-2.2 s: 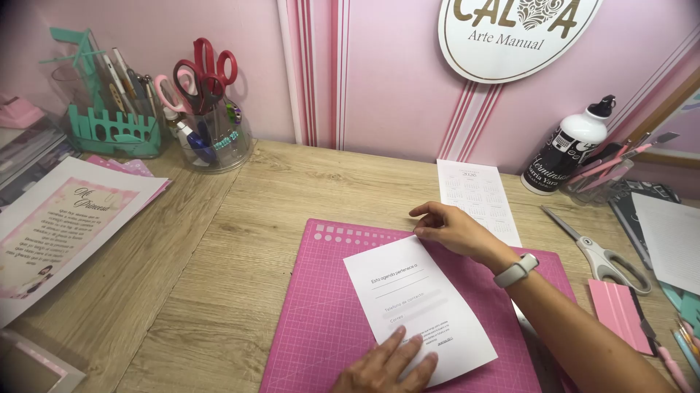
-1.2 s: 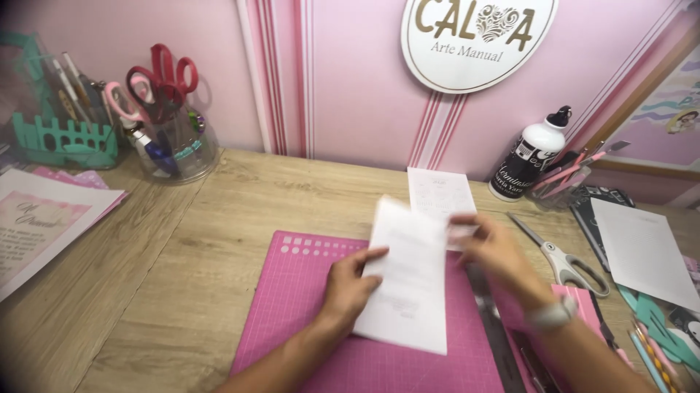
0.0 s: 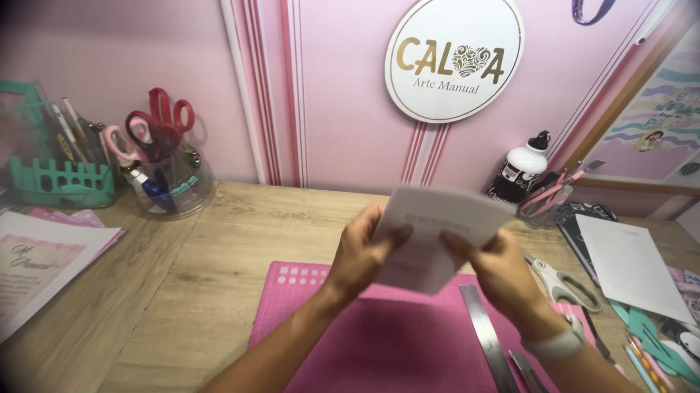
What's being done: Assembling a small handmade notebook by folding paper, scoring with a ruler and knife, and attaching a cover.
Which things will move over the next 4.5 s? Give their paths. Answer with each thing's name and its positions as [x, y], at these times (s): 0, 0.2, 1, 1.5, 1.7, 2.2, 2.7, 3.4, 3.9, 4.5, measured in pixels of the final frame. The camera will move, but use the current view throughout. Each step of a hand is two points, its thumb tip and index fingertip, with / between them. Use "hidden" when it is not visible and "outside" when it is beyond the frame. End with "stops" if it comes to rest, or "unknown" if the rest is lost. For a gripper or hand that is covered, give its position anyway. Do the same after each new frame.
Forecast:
white printed title page: [435, 240] [425, 281] [419, 288] [418, 287] [416, 299] [396, 299] [393, 300] [399, 308] [402, 312] [393, 255]
left hand: [414, 234]/[403, 229] [408, 286]/[403, 258] [405, 304]/[399, 288] [409, 305]/[398, 283] [386, 325]/[368, 229] [353, 302]/[350, 289] [354, 309]/[350, 289] [368, 321]/[356, 298] [361, 323]/[356, 305] [360, 253]/[344, 223]
right hand: [444, 241]/[448, 224] [434, 281]/[429, 269] [416, 309]/[414, 287] [425, 308]/[424, 286] [446, 305]/[439, 289] [439, 301]/[436, 281] [423, 310]/[419, 292] [426, 314]/[430, 296] [444, 323]/[437, 300] [432, 237]/[436, 212]

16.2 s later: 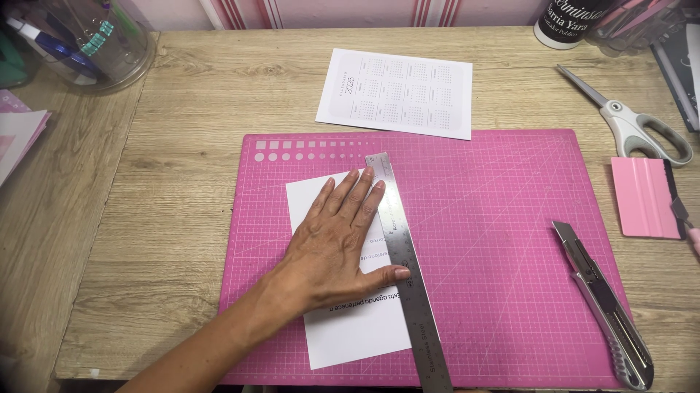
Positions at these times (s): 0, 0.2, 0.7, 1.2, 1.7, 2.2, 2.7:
steel ruler: [408, 273] [407, 272] [408, 270] [409, 278] [412, 294] [411, 295] [411, 288]
grey and black utility knife: [603, 305] [603, 305] [603, 305] [603, 305] [448, 217] [392, 206] [445, 377]
left hand: [407, 271]/[384, 182] [408, 276]/[384, 181] [409, 281]/[385, 179] [413, 310]/[387, 185] [398, 301]/[385, 192] [402, 285]/[386, 196] [411, 317]/[383, 194]

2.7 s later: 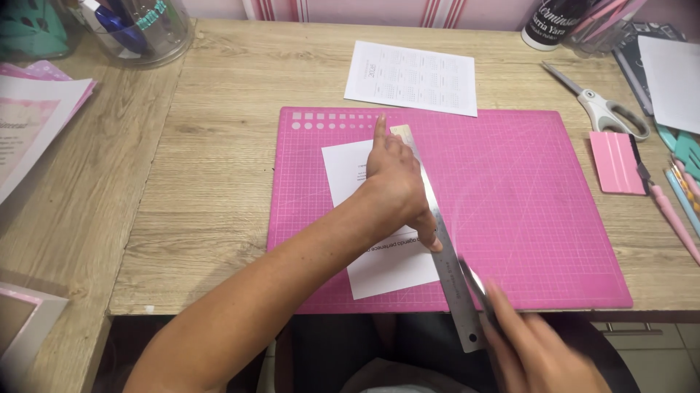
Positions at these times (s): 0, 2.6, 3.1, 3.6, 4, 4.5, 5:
white printed title page: [380, 221] [380, 221] [431, 226] [476, 230] [507, 136] [431, 90] [430, 106]
white calendar sheet: [412, 77] [412, 77] [412, 77] [412, 77] [412, 77] [412, 77] [401, 95]
steel ruler: [437, 236] [550, 108] stops
grey and black utility knife: [479, 293] [640, 230] stops
left hand: [443, 254]/[411, 157] [365, 128]/[357, 131] [391, 126]/[366, 157] [359, 99]/[350, 78] [392, 89]/[380, 60] [426, 132]/[409, 127] [424, 132]/[412, 113]

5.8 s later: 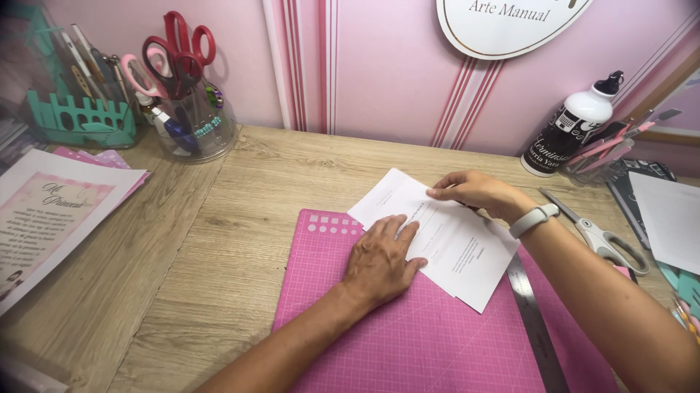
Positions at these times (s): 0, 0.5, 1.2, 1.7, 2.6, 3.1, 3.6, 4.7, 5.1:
white printed title page: [452, 247] [472, 247] [476, 277] [474, 271] [422, 264] [420, 280] [429, 287] [400, 284] [399, 273]
white calendar sheet: [399, 210] [497, 197] hidden hidden hidden hidden hidden hidden hidden
white lined sheet: [668, 222] [668, 222] [668, 222] [668, 222] [668, 226] [668, 221] [606, 251] [443, 301] [444, 296]
left hand: [421, 262]/[416, 223] [442, 248]/[444, 234] [468, 285]/[462, 267] [466, 282]/[458, 267] [412, 265]/[414, 259] [414, 269]/[419, 254] [407, 262]/[421, 261] [397, 285]/[354, 242] [396, 287]/[360, 248]
right hand: [434, 191]/[437, 190] [504, 251]/[505, 210] [480, 290]/[469, 275] [481, 293]/[471, 267] [691, 229]/outside outside [632, 262]/[635, 246] [662, 203]/outside [671, 205]/[681, 222]

